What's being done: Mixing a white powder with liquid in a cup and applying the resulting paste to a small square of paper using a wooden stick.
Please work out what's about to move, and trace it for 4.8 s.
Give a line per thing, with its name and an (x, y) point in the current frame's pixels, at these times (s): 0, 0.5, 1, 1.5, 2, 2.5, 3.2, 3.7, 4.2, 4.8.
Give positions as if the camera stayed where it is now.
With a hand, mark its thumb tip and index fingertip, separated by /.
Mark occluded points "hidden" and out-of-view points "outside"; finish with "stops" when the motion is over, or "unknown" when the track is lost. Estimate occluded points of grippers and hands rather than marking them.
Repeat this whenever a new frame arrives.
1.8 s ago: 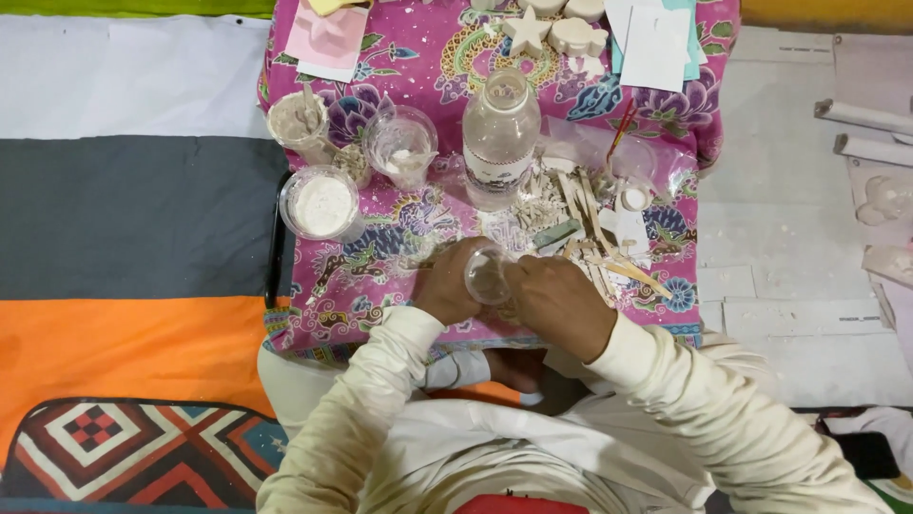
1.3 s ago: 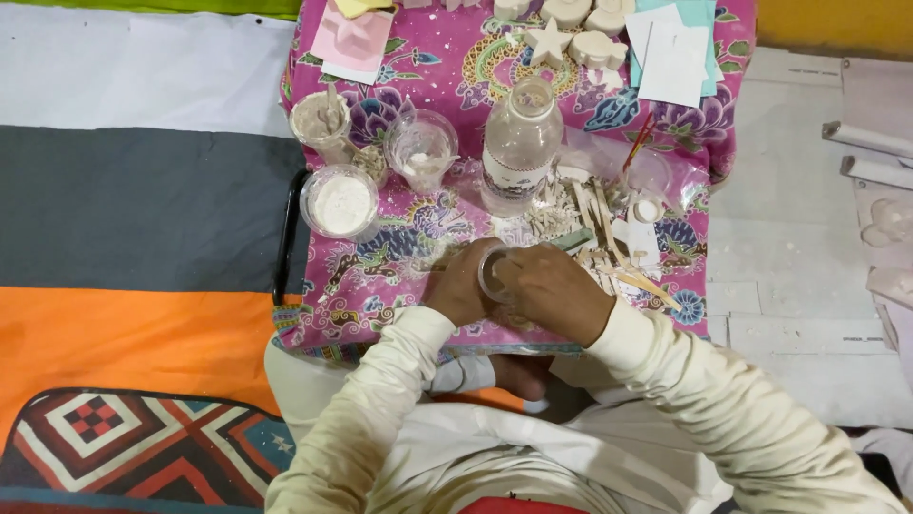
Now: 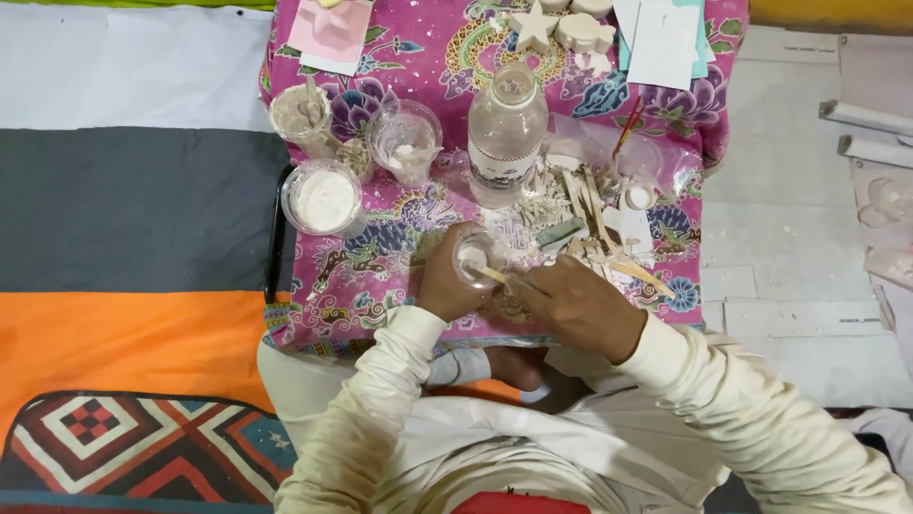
small clear plastic mixing cup: (479, 260) (477, 258) (479, 258) (491, 266) (485, 262) (487, 264) (493, 271) (497, 282) stops
wooden stirring stick: (494, 274) (505, 280) (530, 279) (516, 275) (515, 279) (538, 275) (517, 290) (512, 297) (512, 301) (512, 289)
left hand: (505, 268)/(483, 233) (503, 274)/(481, 239) (505, 282)/(481, 237) (514, 278)/(490, 236) (507, 268)/(481, 238) (505, 266)/(481, 235) (506, 271)/(485, 244) stops
right hand: (526, 287)/(502, 273) (548, 304)/(537, 288) (591, 296)/(569, 290) (559, 285)/(547, 294) (553, 292)/(543, 305) (583, 286)/(574, 298) (536, 299)/(536, 316) (526, 306)/(527, 306) (522, 308)/(517, 320) (538, 294)/(537, 303)

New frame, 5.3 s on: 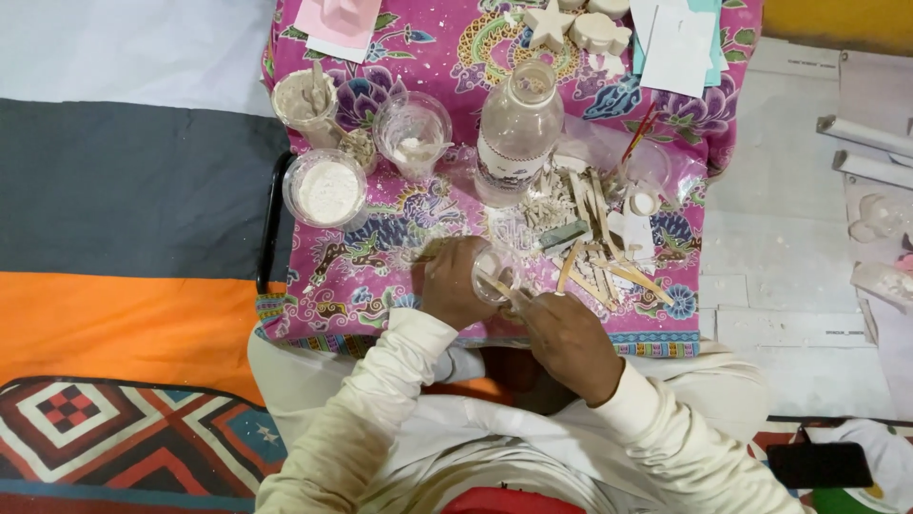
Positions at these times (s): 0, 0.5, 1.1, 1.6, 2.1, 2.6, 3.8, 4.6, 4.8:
small clear plastic mixing cup: (495, 273) (488, 267) (504, 276) (505, 278) (498, 281) stops
wooden stirring stick: (499, 287) (518, 296) (528, 286) (526, 284) (513, 277) hidden (524, 281) (515, 274) (511, 272)
left hand: (513, 267)/(487, 245) (508, 266)/(481, 240) (513, 266)/(494, 246) (514, 270)/(494, 249) (496, 296)/(503, 256) (503, 297)/(506, 257) (510, 295)/(507, 258) (505, 297)/(504, 259) (502, 300)/(509, 263)
right hand: (528, 310)/(514, 308) (565, 336)/(543, 323) (562, 326)/(543, 305) (564, 291)/(553, 295) (513, 299)/(502, 281) (512, 291)/(506, 289) (560, 281)/(556, 282) (521, 285)/(517, 281) (524, 293)/(522, 283)

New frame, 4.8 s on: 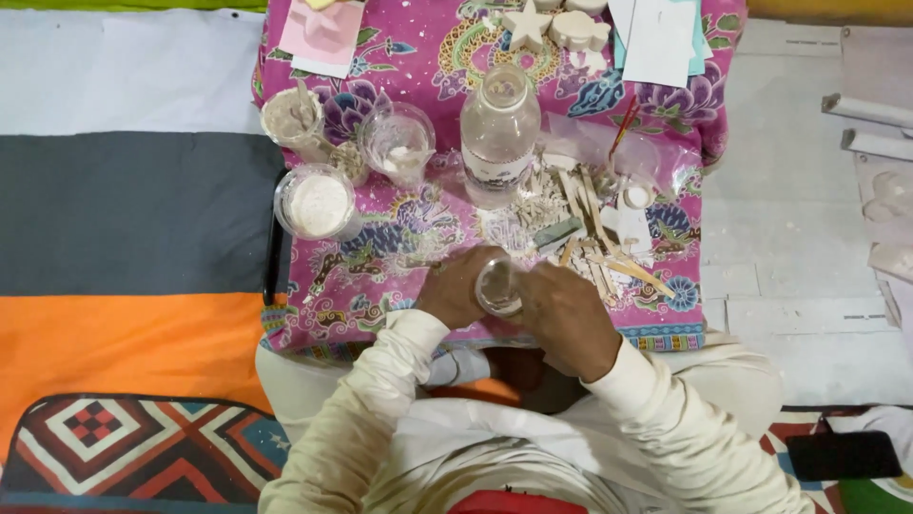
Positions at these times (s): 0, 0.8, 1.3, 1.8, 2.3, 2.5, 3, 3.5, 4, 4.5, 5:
small clear plastic mixing cup: (499, 286) (470, 267) (482, 278) (474, 273) (475, 268) (476, 269) (471, 261) (472, 261) stops
wooden stirring stick: (500, 273) (486, 268) (491, 280) (488, 278) (486, 269) (485, 272) (484, 253) (482, 249) (484, 259) (486, 268) (487, 256)
left hand: (500, 300)/(505, 264) (470, 297)/(467, 230) (496, 278)/(489, 249) (489, 275)/(482, 246) (481, 270)/(477, 240) (481, 271)/(478, 243) (490, 260)/(471, 229) (487, 268)/(470, 234) (481, 269)/(474, 231) (483, 266)/(472, 235) (489, 266)/(471, 236)
right hand: (516, 293)/(513, 282) (502, 279)/(495, 267) (495, 288)/(493, 292) (492, 289)/(486, 291) (493, 283)/(491, 287) (491, 284)/(489, 286) (510, 258)/(503, 251) (496, 259)/(480, 256) (488, 267)/(480, 262) (485, 276)/(478, 273) (515, 253)/(508, 255)

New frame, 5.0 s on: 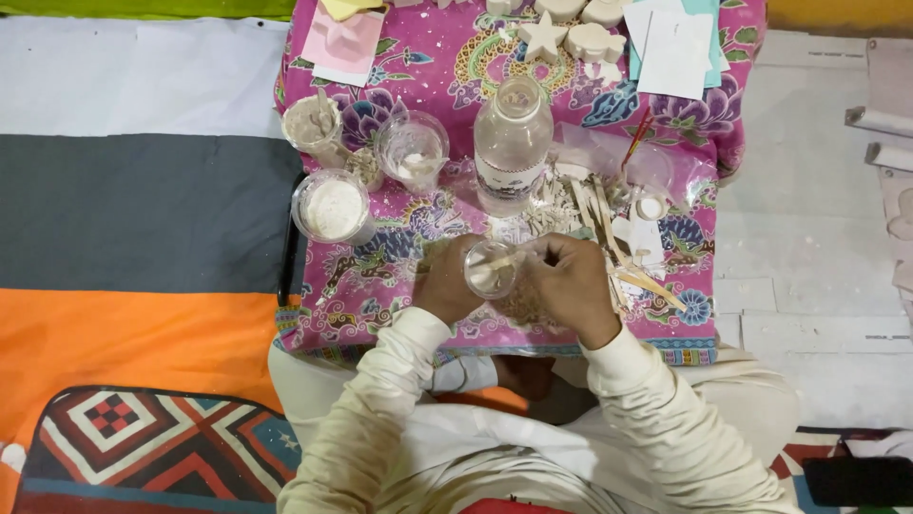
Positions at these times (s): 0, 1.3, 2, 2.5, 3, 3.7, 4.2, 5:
wooden stirring stick: (499, 263) hidden (504, 276) (509, 283) (516, 274) hidden hidden (516, 275)
left hand: (502, 273)/(485, 243) (500, 292)/(491, 248) (498, 285)/(493, 249) (502, 290)/(494, 254) (499, 298)/(495, 259) (496, 300)/(497, 253) (498, 290)/(494, 248) (497, 292)/(497, 248)
right hand: (526, 260)/(520, 262) (469, 307)/(475, 279) (510, 280)/(503, 279) (526, 294)/(518, 292) (526, 283)/(527, 286) (500, 301)/(494, 298) (520, 291)/(496, 277) (512, 293)/(494, 279)

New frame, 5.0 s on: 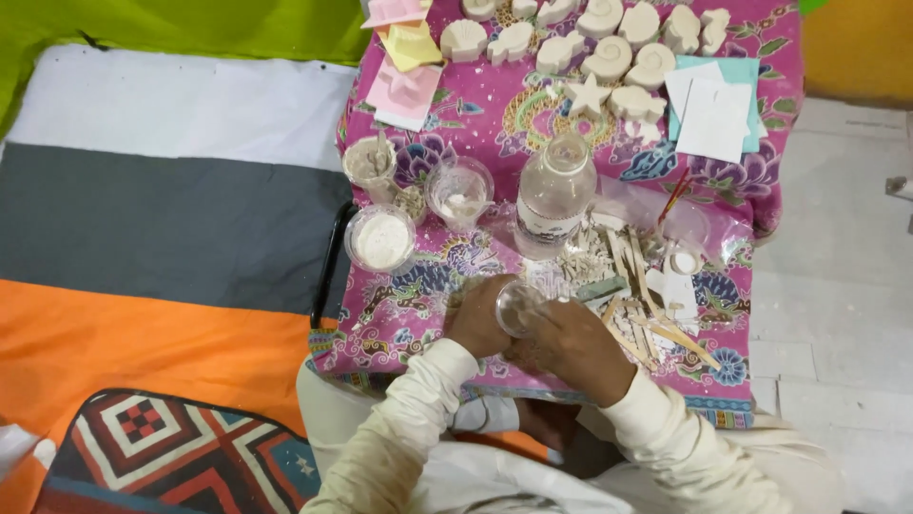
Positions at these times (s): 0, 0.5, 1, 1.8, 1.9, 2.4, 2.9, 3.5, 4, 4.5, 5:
small clear plastic mixing cup: (519, 307) (516, 306) (525, 304) (505, 301) (507, 288) (507, 288) (507, 288) (507, 288) (507, 288) (487, 292) (459, 305)
wooden stirring stick: (536, 310) hidden hidden (515, 290) stops
mint green square mold: hidden outside outside outside outside outside outside outside (651, 229) (574, 335) (539, 318)
left hand: (518, 326)/(520, 282) (520, 314)/(516, 286) (529, 324)/(520, 280) (527, 340)/(488, 281) (516, 344)/(473, 285) (520, 327)/(461, 281) (470, 304)/(461, 282) (523, 328)/(465, 275) (523, 319)/(462, 271) (520, 329)/(466, 267) (497, 313)/(458, 283)
right hand: (535, 327)/(518, 312) (515, 353)/(513, 307) (543, 342)/(527, 314) (580, 269)/(573, 231) (584, 223)/(578, 199) (492, 2)/outside outside outside (689, 231)/(679, 222) (601, 354)/(602, 358) (556, 341)/(556, 338)

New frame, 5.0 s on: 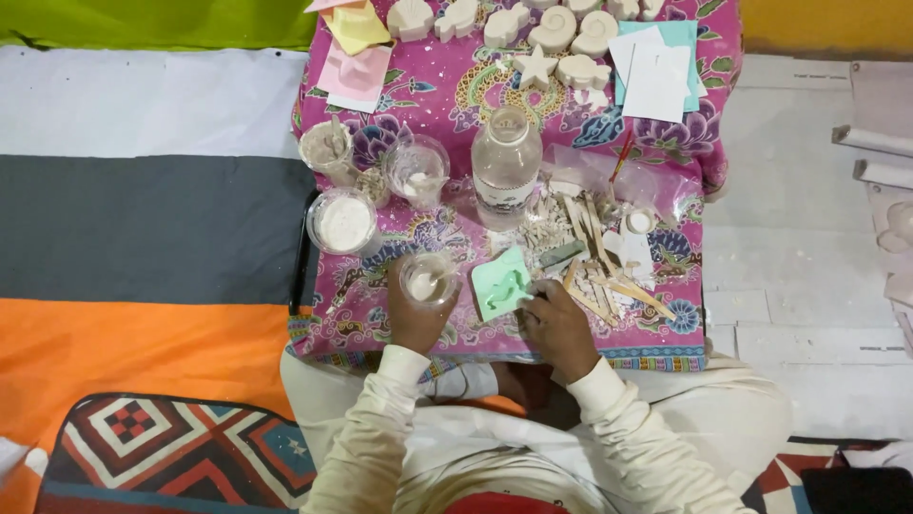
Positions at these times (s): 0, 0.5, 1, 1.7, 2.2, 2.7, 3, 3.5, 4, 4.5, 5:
small clear plastic mixing cup: (428, 280) (453, 280) (469, 273) (475, 265) (478, 265) (482, 270) stops
wooden stirring stick: (439, 278) (439, 278) (477, 288) (521, 272) (548, 277) (556, 285) (561, 284) (570, 281) (556, 298) (546, 289) (544, 281)
left hand: (461, 283)/(420, 256) (469, 291)/(451, 265) (468, 292)/(463, 250) (463, 277)/(466, 244) (465, 279)/(466, 248) (466, 275)/(467, 253) stops
right hand: (521, 306)/(521, 303) (519, 309)/(519, 296) (501, 291)/(485, 273) (531, 265)/(523, 261) (543, 270)/(540, 268) (548, 273)/(543, 268) (550, 273)/(544, 268) (549, 272)/(548, 268) (535, 291)/(527, 290) (544, 283)/(537, 279) (547, 277)/(540, 272)

